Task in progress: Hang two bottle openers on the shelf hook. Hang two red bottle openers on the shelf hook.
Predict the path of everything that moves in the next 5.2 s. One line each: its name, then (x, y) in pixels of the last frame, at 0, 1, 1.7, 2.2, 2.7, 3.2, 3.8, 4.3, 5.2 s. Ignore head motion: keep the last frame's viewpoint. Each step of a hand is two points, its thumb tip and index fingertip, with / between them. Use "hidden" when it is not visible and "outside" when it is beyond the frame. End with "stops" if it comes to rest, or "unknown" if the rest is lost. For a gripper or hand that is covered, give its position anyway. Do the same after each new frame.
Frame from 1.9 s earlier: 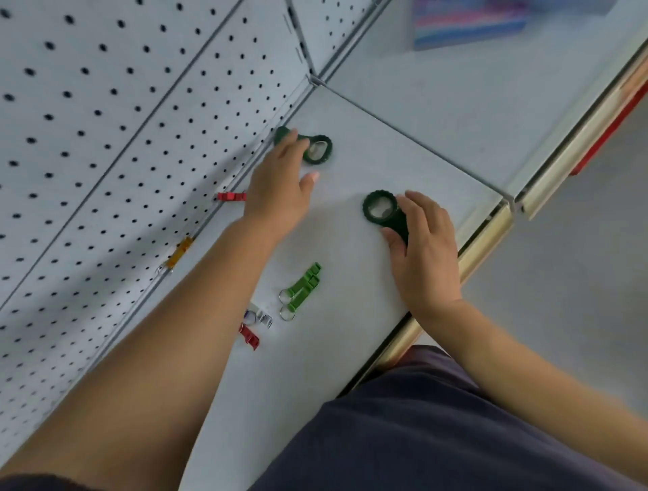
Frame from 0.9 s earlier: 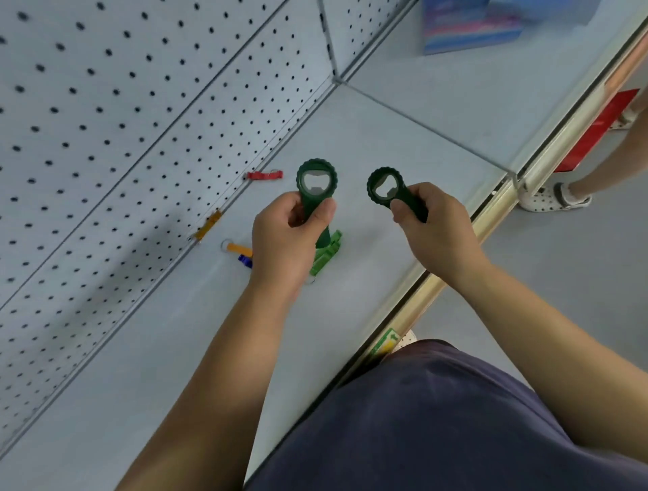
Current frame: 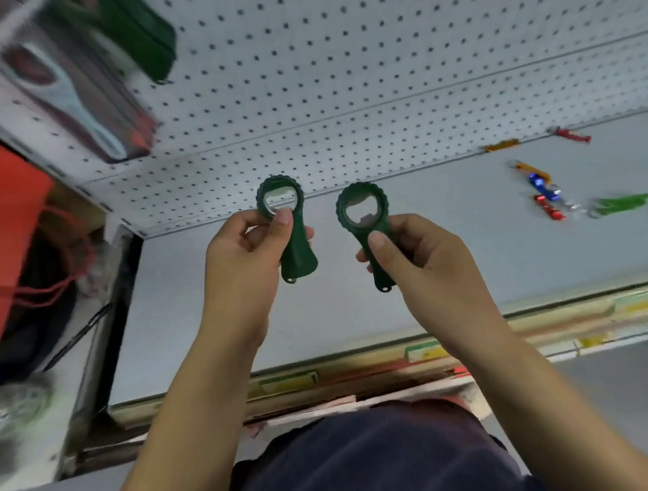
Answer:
dark green round-head bottle opener: (288, 228) (104, 255) (66, 191) (96, 112) (119, 65) (120, 25) stops
dark green round-head bottle opener: (371, 233) outside (15, 100) (15, 100) hidden hidden hidden hidden hidden
left hand: (282, 210)/(284, 212) (13, 219)/(50, 222) outside outside outside/(42, 46) outside/(68, 16) (74, 85)/(71, 78) (265, 289)/(256, 249) (528, 266)/(509, 238)
right hand: (375, 236)/(364, 236) outside (83, 100)/(29, 51) outside outside (27, 159)/outside (79, 162)/outside (330, 259)/(331, 212) (593, 259)/(593, 240)

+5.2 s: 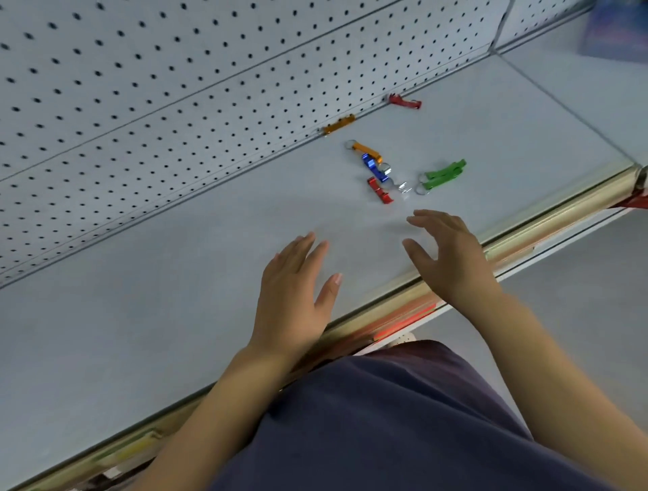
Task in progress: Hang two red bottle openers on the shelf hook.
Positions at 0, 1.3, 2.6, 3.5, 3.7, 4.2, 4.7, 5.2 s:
red keychain bottle opener: (380, 190) (379, 195) (129, 258) hidden hidden hidden hidden outside
red keychain bottle opener: (405, 102) (402, 108) (206, 254) hidden hidden hidden hidden hidden
left hand: (337, 274)/(323, 243) (368, 179)/(365, 176) (99, 270)/(100, 247) unknown
right hand: (407, 246)/(409, 224) (406, 112)/(410, 108) (178, 207)/(177, 229) unknown

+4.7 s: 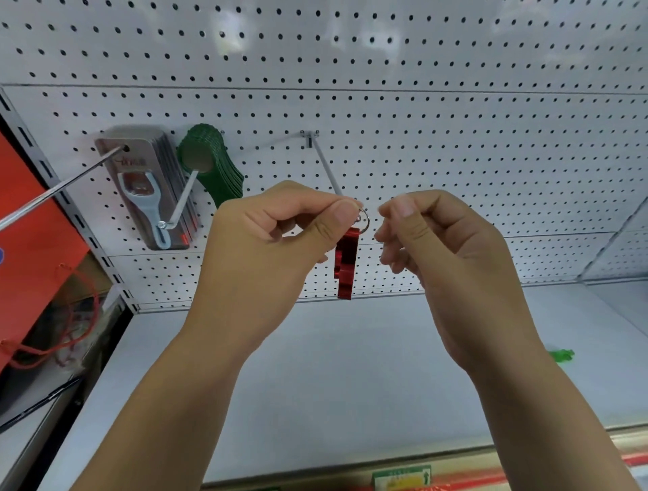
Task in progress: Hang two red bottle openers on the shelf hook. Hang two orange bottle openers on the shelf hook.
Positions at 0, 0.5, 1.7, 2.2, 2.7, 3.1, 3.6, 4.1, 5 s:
red keychain bottle opener: (347, 263) (331, 227) (312, 163) (312, 168) stops
orange keychain bottle opener: (462, 288) (462, 288) (462, 288) (462, 288) (462, 288) (462, 288) (462, 288) (462, 288) (514, 295)
left hand: (351, 211)/(358, 206) (333, 184)/(337, 180) (312, 127)/(319, 130) (305, 156)/(302, 132) (353, 327)/(341, 301) (445, 391)/(427, 366) (482, 354)/(464, 335) (491, 310)/(479, 299) (489, 318)/(484, 318)
right hand: (400, 206)/(381, 220) (355, 227)/(349, 218) (352, 242)/(345, 220) (360, 253)/(362, 214) (420, 347)/(424, 316) (506, 386)/(505, 367) (522, 319)/(516, 313) (480, 291)/(470, 283) (524, 303)/(517, 302)

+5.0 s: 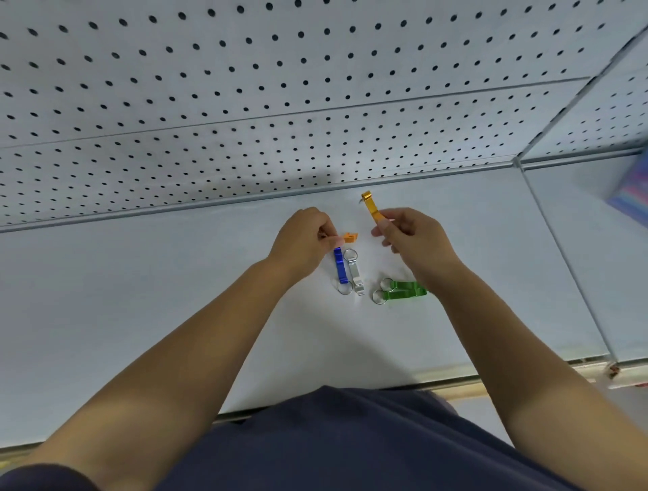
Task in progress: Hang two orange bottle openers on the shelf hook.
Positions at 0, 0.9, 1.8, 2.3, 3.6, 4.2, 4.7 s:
orange keychain bottle opener: (347, 238) (122, 363) outside hidden hidden hidden hidden
orange keychain bottle opener: (373, 208) (216, 325) outside hidden hidden hidden outside
left hand: (340, 237)/(334, 237) (121, 376)/(131, 361) outside unknown
right hand: (382, 221)/(377, 217) (221, 346)/(188, 337) outside unknown

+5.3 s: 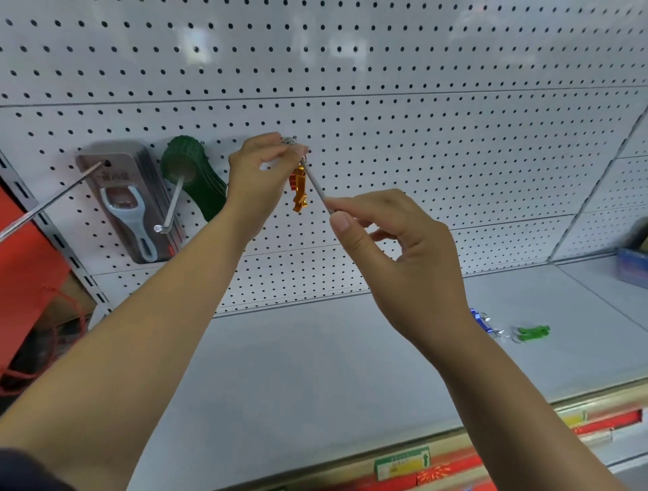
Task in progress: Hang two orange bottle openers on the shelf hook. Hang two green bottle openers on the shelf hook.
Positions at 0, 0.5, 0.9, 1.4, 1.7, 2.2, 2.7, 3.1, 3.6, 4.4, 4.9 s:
orange keychain bottle opener: (301, 189) (295, 177) stops
bright green keychain bottle opener: (533, 335) (533, 335) (533, 335) (533, 335) (533, 335) (533, 335) (532, 333) (535, 324) (521, 330) (392, 368) (341, 368)
bright green keychain bottle opener: (535, 329) (535, 329) (535, 329) (535, 329) (535, 329) (535, 329) (539, 332) (545, 330) (532, 334) (414, 371) (385, 336)
left hand: (305, 150)/(310, 149) (297, 139)/(300, 141) (286, 153)/(288, 149) (357, 311)/(339, 287) (432, 345)/(409, 322) (506, 357)/(490, 341) (530, 347)/(517, 334) (534, 325)/(532, 335) (521, 325)/(525, 327) (388, 352)/(400, 358) (338, 343)/(347, 331)
right hand: (338, 217)/(326, 201) (339, 220)/(328, 203) (356, 225)/(349, 202) (422, 300)/(419, 278) (490, 335)/(487, 320) (556, 348)/(550, 335) (545, 342)/(540, 336) (549, 337)/(544, 332) (543, 320)/(537, 320) (429, 352)/(427, 351) (388, 333)/(386, 327)

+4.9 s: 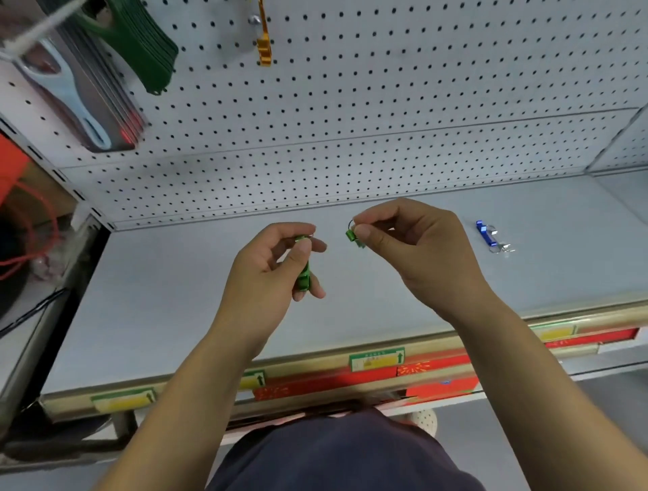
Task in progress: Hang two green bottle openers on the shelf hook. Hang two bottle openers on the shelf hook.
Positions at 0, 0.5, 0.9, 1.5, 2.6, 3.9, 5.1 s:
bright green keychain bottle opener: (304, 268) (261, 217) (213, 181) (256, 147) (268, 97) (263, 42) (265, 51)
bright green keychain bottle opener: (354, 236) (302, 172) (262, 123) (270, 135) (260, 75) (252, 29) hidden
left hand: (302, 243)/(314, 231) (251, 156)/(241, 136) (189, 89)/(205, 88) (245, 68)/(243, 34) (256, 4)/(270, 4) outside (365, 248)/(349, 223)
right hand: (359, 233)/(358, 226) (318, 141)/(321, 112) (276, 48)/(268, 17) (277, 28)/(259, 4) (264, 46)/(258, 28) (265, 45)/(256, 36) (437, 241)/(440, 221)

